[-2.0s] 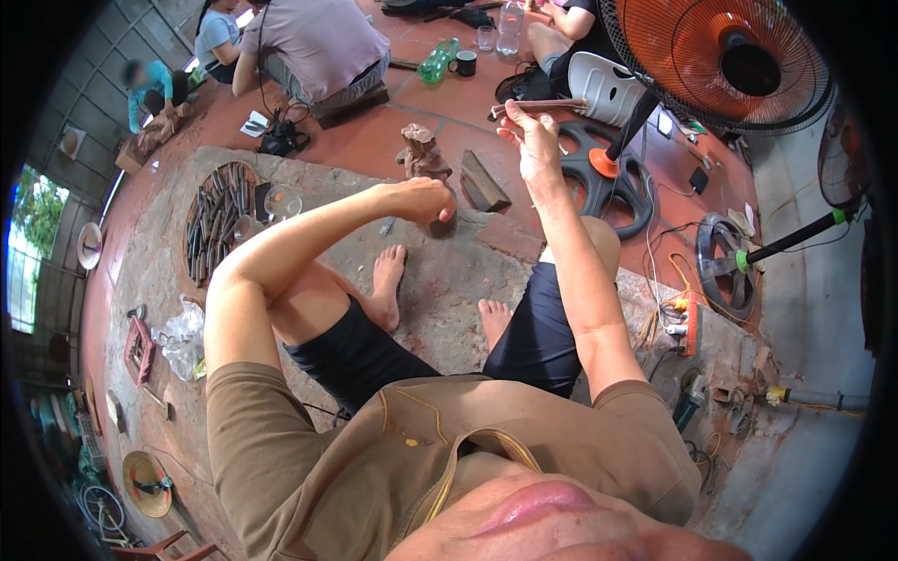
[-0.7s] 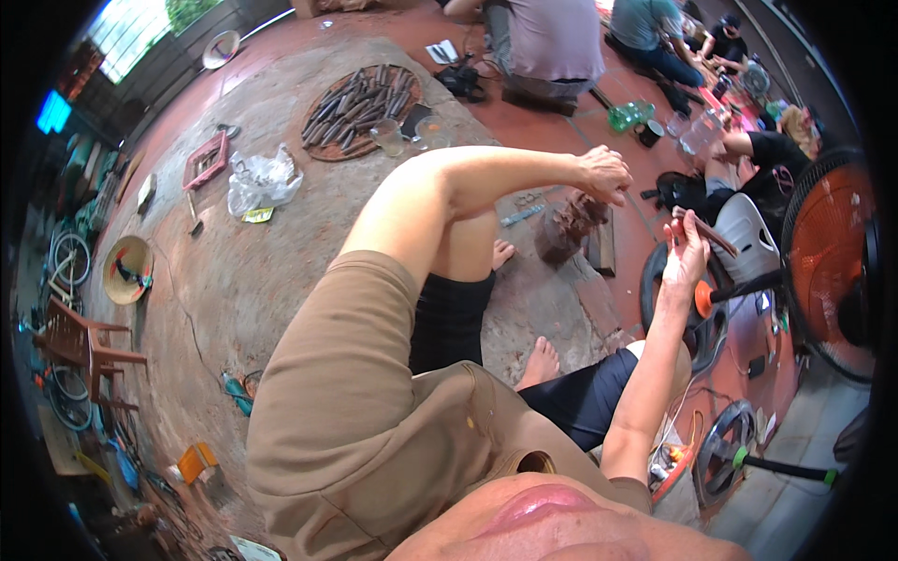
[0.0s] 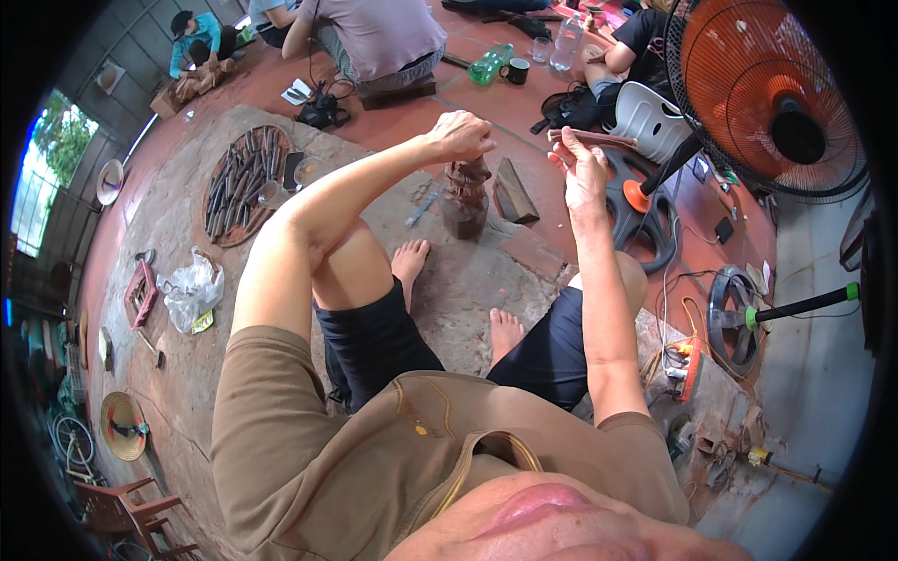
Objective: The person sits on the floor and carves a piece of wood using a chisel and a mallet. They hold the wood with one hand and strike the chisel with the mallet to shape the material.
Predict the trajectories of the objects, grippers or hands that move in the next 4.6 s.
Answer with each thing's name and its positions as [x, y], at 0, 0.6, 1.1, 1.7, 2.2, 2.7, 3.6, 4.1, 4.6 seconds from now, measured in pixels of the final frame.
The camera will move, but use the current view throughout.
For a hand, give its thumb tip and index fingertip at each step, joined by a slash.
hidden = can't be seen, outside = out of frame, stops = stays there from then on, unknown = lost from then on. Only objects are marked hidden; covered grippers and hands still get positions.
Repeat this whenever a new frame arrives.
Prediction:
wooden-handled chisel: [591, 137] [590, 137] [590, 137] [574, 138] [547, 147] [532, 157] [519, 151] [518, 154] [517, 163]
left hand: [493, 146]/[480, 138] [505, 138]/[480, 132] [509, 148]/[487, 137] [501, 184]/[490, 148] [456, 177]/[486, 146] [463, 172]/[486, 142] [460, 175]/[481, 151] [459, 183]/[482, 159] [456, 185]/[481, 159]
right hand: [566, 128]/[567, 135] [563, 128]/[562, 135] [563, 128]/[564, 136] [547, 133]/[551, 139] [515, 145]/[518, 151] [501, 160]/[503, 164] [488, 162]/[490, 170] [492, 162]/[489, 171] [487, 176]/[484, 177]

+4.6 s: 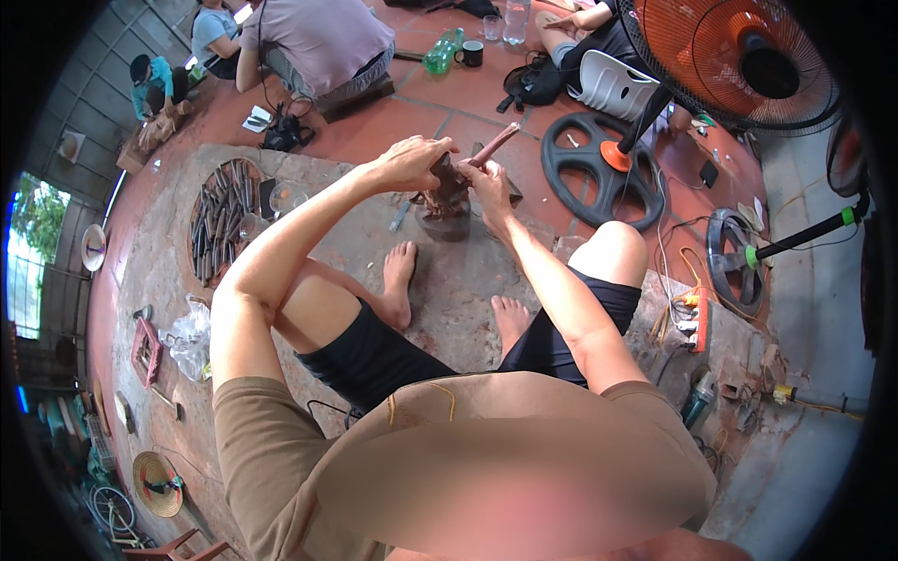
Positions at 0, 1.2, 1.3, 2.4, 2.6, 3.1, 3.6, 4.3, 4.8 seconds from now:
wooden-handled chisel: [490, 147] [492, 144] [492, 145] [499, 162] [500, 154] [502, 160] [503, 168] [493, 152] [496, 156]

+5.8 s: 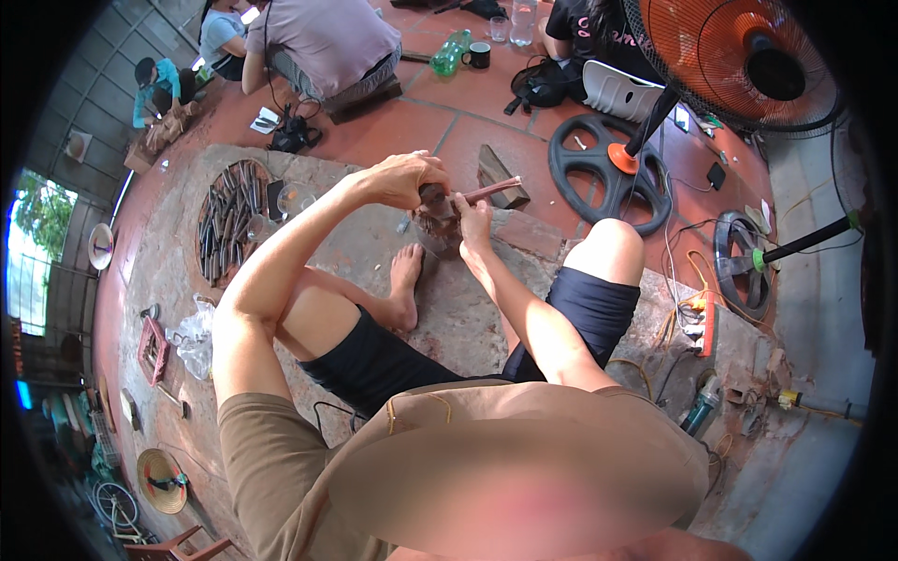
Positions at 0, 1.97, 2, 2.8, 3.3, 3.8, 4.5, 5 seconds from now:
wooden-handled chisel: [487, 191] [487, 184] [488, 184] [477, 199] [475, 211] [477, 210] [476, 203] [477, 197]
left hand: [416, 204]/[440, 191] [417, 205]/[443, 192] [417, 205]/[443, 192] [405, 202]/[433, 187] [396, 204]/[428, 190] [399, 205]/[431, 193] stops
right hand: [457, 194]/[458, 197] [458, 191]/[458, 193] [458, 191]/[458, 193] [449, 199]/[449, 203] [445, 213]/[443, 215] [446, 212]/[442, 214] [444, 208]/[442, 210] [445, 203]/[445, 205]

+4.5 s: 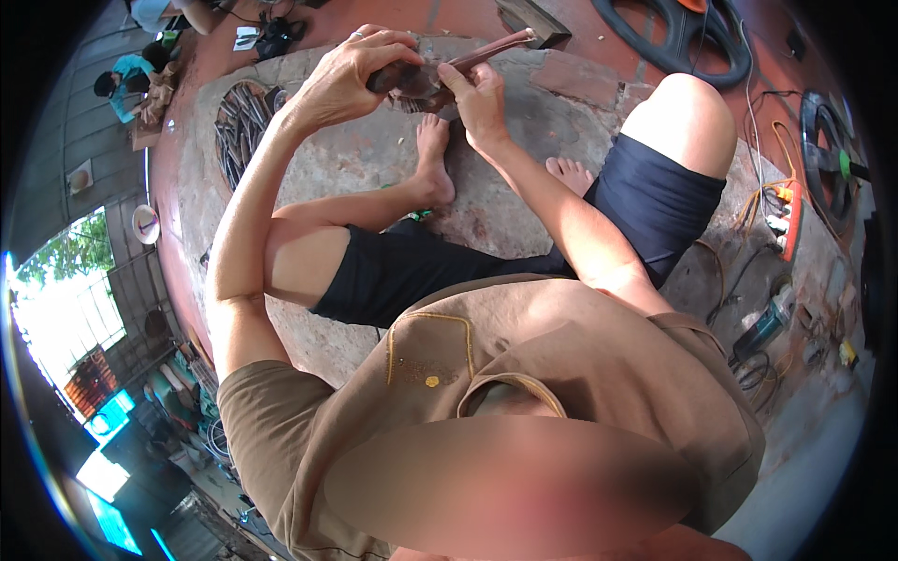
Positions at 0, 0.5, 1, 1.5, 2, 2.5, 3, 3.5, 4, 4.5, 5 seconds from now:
carved wooden statue: [415, 84] [420, 83] [418, 92] [429, 89] [428, 80] [418, 77] [411, 61] [393, 39] [422, 26] [441, 17] [439, 18]
wooden-handled chisel: [485, 52] [487, 43] [482, 46] [498, 51] [510, 60] [493, 54] [473, 86] [477, 44] [500, 5] outside [507, 13]
left hand: [382, 84]/[416, 58] [381, 78]/[415, 55] [389, 89]/[409, 66] [387, 87]/[414, 62] [383, 79]/[411, 49] [375, 69]/[401, 38] [365, 55]/[383, 20] [351, 35]/[349, 16] [382, 10]/outside outside outside
right hand: [443, 66]/[444, 68] [446, 60]/[448, 61] [440, 65]/[442, 71] [467, 66]/[476, 70] [474, 63]/[476, 63] [457, 63]/[459, 61] [445, 92]/[447, 90] [441, 54]/[444, 51] [461, 14]/[464, 13] [462, 1]/[463, 4] [469, 19]/[468, 24]

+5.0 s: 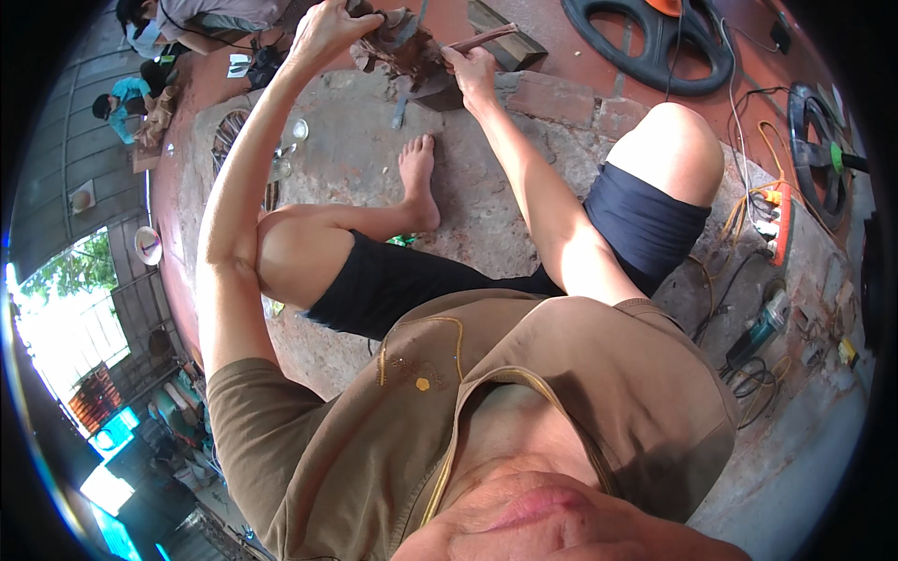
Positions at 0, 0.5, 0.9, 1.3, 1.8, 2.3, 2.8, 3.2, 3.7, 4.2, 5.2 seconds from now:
carved wooden statue: [410, 53] [409, 55] [411, 58] [408, 59] [407, 64] [413, 70] [412, 72] [413, 70] [417, 68] [417, 68] [421, 82]
wooden-handled chisel: [480, 39] [460, 14] [484, 36] [500, 52] [491, 42] [500, 50] [492, 48] [507, 58] [501, 40] [492, 44] [504, 59]
left hand: [378, 18]/[352, 9] [381, 20]/[350, 13] [380, 19]/[353, 9] [382, 23]/[355, 9] [377, 41]/[364, 16] [390, 46]/[377, 23] [393, 43]/[377, 24] [392, 44]/[380, 22] [395, 39]/[384, 10] [386, 41]/[378, 9] [379, 70]/[374, 45]
right hand: [443, 49]/[443, 54] [429, 23]/[431, 26] [448, 47]/[450, 49] [469, 51]/[470, 55] [460, 55]/[471, 58] [472, 58]/[484, 62] [466, 60]/[481, 64] [477, 59]/[485, 65] [477, 50]/[489, 52] [463, 57]/[476, 61] [471, 64]/[469, 70]

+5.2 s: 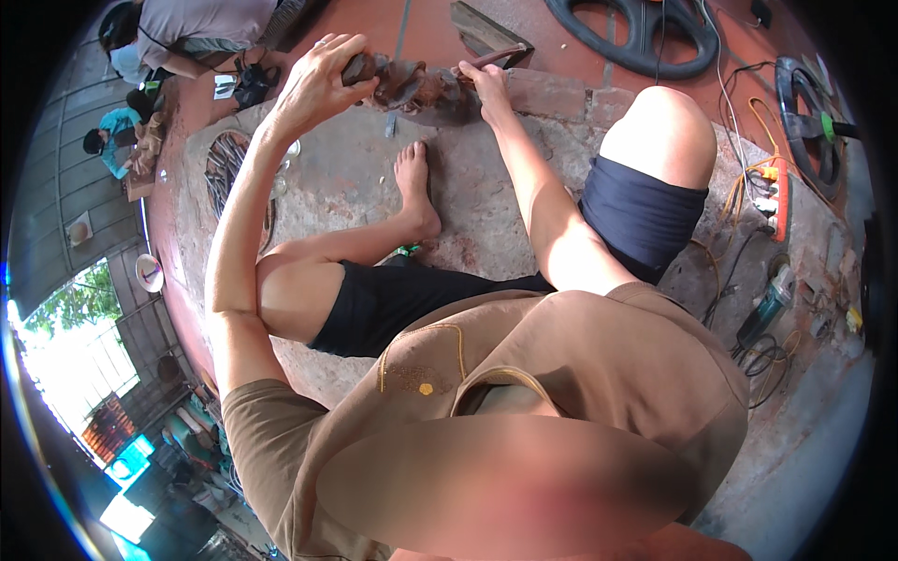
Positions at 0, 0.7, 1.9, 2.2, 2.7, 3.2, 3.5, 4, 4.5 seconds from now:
carved wooden statue: [413, 88] [410, 96] [411, 104] [408, 101] [412, 104] [405, 77] [405, 64] [404, 62] [411, 59]
wooden-handled chisel: [492, 58] [474, 47] [456, 48] [433, 41] [483, 62] [502, 66] [498, 53] [476, 36] [503, 46]
left hand: [369, 78]/[362, 53] [370, 99]/[366, 78] [368, 121]/[377, 96] [369, 110]/[372, 90] [366, 98]/[367, 77] [360, 59]/[348, 39] [366, 40]/[347, 24] [368, 36]/[348, 19] [375, 23]/[355, 8]
right hand: [461, 65]/[459, 71] [444, 56]/[447, 63] [434, 75]/[450, 77] [414, 72]/[430, 68] [456, 84]/[465, 83] [472, 71]/[472, 74] [464, 55]/[462, 58] [447, 54]/[459, 55] [470, 48]/[472, 54]

